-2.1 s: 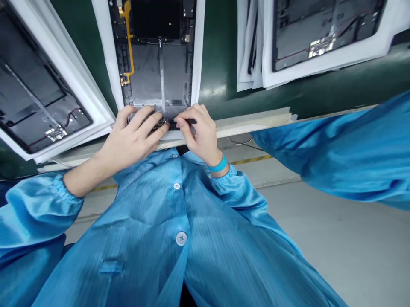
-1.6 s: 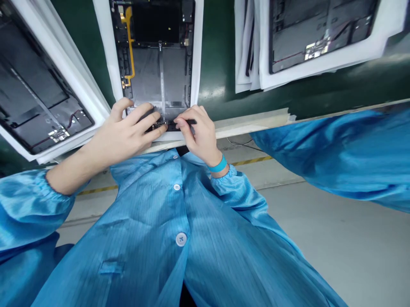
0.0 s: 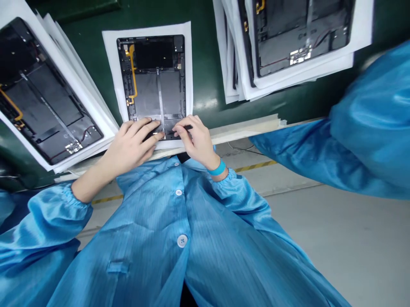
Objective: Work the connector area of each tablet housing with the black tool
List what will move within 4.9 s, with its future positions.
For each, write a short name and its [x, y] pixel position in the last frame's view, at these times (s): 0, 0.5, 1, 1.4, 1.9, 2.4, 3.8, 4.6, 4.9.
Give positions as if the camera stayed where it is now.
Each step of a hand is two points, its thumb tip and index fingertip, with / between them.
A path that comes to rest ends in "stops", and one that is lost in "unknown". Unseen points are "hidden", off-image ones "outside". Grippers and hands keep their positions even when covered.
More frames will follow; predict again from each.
thin black pry tool: [182, 129] [182, 128] [183, 124] [188, 120] [194, 118] [193, 121] [204, 127] [196, 140] [229, 142]
black tablet housing on white sheet: [154, 85] [154, 85] [154, 85] [154, 85] [154, 85] [154, 85] [144, 103] [15, 66] outside
left hand: [155, 144]/[162, 135] [155, 141]/[164, 133] [154, 139]/[164, 134] [156, 141]/[169, 132] [157, 141]/[170, 133] [167, 139]/[175, 128] [128, 83]/[126, 86] unknown
right hand: [176, 127]/[173, 134] [176, 126]/[173, 134] [176, 123]/[176, 131] [183, 116]/[181, 127] [190, 114]/[186, 125] [189, 117]/[186, 128] [211, 106]/[199, 117] [203, 118]/[184, 133] [238, 126]/[207, 139]

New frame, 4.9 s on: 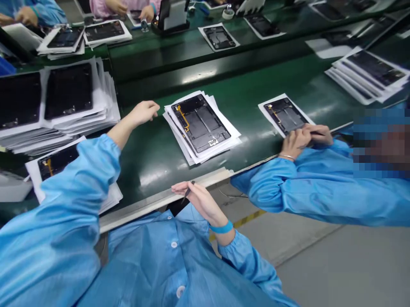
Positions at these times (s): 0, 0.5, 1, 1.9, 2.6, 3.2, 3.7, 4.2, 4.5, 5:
thin black pry tool: [188, 190] [198, 188] [220, 171] [157, 207] [159, 178] [160, 182] [164, 182] [165, 185] [162, 189] [162, 190]
black tablet housing on white sheet: [201, 123] [201, 125] [195, 135] [145, 171] [141, 170] stops
left hand: [159, 109]/[159, 114] [168, 107]/[166, 108] [166, 124]/[162, 129] [137, 147]/[132, 148] [150, 202]/[151, 196] [152, 200]/[155, 195] [149, 201]/[157, 196] [148, 200]/[156, 196] [146, 202]/[152, 195] [143, 199]/[150, 197]
right hand: [188, 181]/[177, 190] [198, 179]/[186, 187] [229, 163]/[218, 169] [157, 199]/[146, 205] [153, 178]/[158, 183] [152, 182]/[158, 188] [158, 183]/[162, 188] [160, 185]/[164, 190] [159, 188]/[158, 194] [157, 189]/[156, 195]

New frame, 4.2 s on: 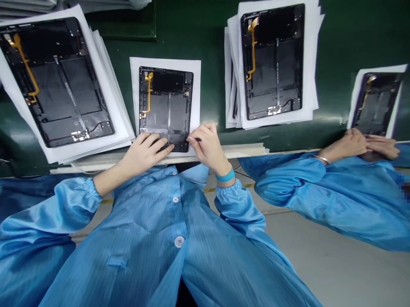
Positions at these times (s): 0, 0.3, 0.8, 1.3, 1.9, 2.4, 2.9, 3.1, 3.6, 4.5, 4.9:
thin black pry tool: [193, 140] [189, 144] [187, 145] [186, 145] [185, 146] [185, 146] [184, 146] [184, 146] [184, 145] [193, 137] [197, 137]
right hand: [189, 138]/[187, 145] [186, 141]/[180, 148] [185, 142]/[177, 148] [184, 142]/[177, 147] [182, 143]/[177, 148] [182, 144]/[176, 149] [181, 144]/[175, 149] [181, 144]/[176, 149] [181, 144]/[175, 148] [191, 134]/[183, 141] [196, 133]/[188, 140]

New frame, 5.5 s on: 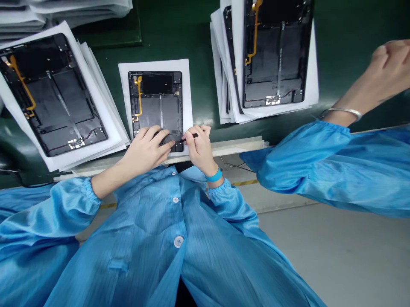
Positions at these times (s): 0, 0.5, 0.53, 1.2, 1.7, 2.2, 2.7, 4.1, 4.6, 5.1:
thin black pry tool: [188, 137] [188, 137] [188, 137] [202, 133] [201, 139] [201, 143] [227, 151] [239, 154] [186, 160] [203, 139]
black tablet housing on white sheet: [156, 111] [156, 111] [156, 111] [156, 115] [160, 117] [121, 109] [56, 97] stops
black tablet housing on white sheet: [277, 49] [277, 49] [277, 49] [277, 49] [277, 49] [277, 49] [277, 49] [206, 100] [163, 109] [165, 104]
left hand: [169, 148]/[173, 142] [172, 146]/[176, 141] [172, 146]/[176, 142] [131, 114]/[128, 99] [139, 104]/[136, 102] unknown
right hand: [188, 132]/[183, 142] [188, 133]/[182, 142] [188, 133]/[182, 142] [215, 119]/[201, 133] [211, 123]/[200, 130] [209, 126]/[194, 133] [242, 134]/[213, 142] [246, 140]/[215, 145] [185, 148]/[167, 160] [207, 130]/[191, 138]

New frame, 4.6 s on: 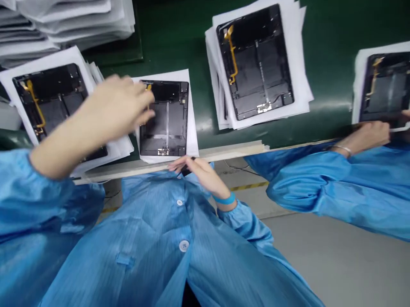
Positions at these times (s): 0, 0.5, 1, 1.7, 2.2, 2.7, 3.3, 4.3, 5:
thin black pry tool: [186, 166] [203, 146] [198, 134] [194, 142] [188, 146] [188, 146] [187, 147] [190, 142] [198, 140]
left hand: [150, 116]/[147, 110] [163, 155]/[160, 158] [173, 154]/[176, 150] [173, 156]/[176, 149] [164, 157]/[173, 153] [166, 153]/[175, 154] [167, 153]/[173, 152] stops
right hand: [184, 155]/[168, 166] [205, 137]/[191, 144] [196, 130]/[188, 139] [191, 140]/[188, 145] [187, 144]/[181, 149] [186, 144]/[180, 149] [185, 145]/[179, 150] [188, 139]/[182, 146] [196, 136]/[188, 144]

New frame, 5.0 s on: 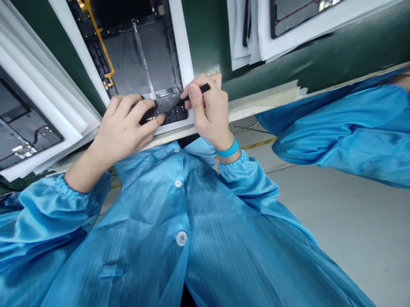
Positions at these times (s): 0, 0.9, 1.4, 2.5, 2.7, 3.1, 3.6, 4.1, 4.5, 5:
thin black pry tool: [194, 95] [186, 98] [190, 96] [190, 97] [190, 98] [188, 99] [195, 94] stops
left hand: [155, 126]/[162, 117] [159, 126]/[161, 118] [159, 125]/[168, 112] [161, 122]/[168, 111] [160, 123]/[166, 112] [164, 112]/[164, 109] [164, 106]/[163, 108] stops
right hand: [190, 86]/[180, 104] [180, 94]/[174, 108] [186, 92]/[176, 105] [186, 93]/[177, 105] [188, 92]/[176, 105] [187, 92]/[176, 105] [195, 85]/[180, 101] [199, 83]/[184, 103] stops

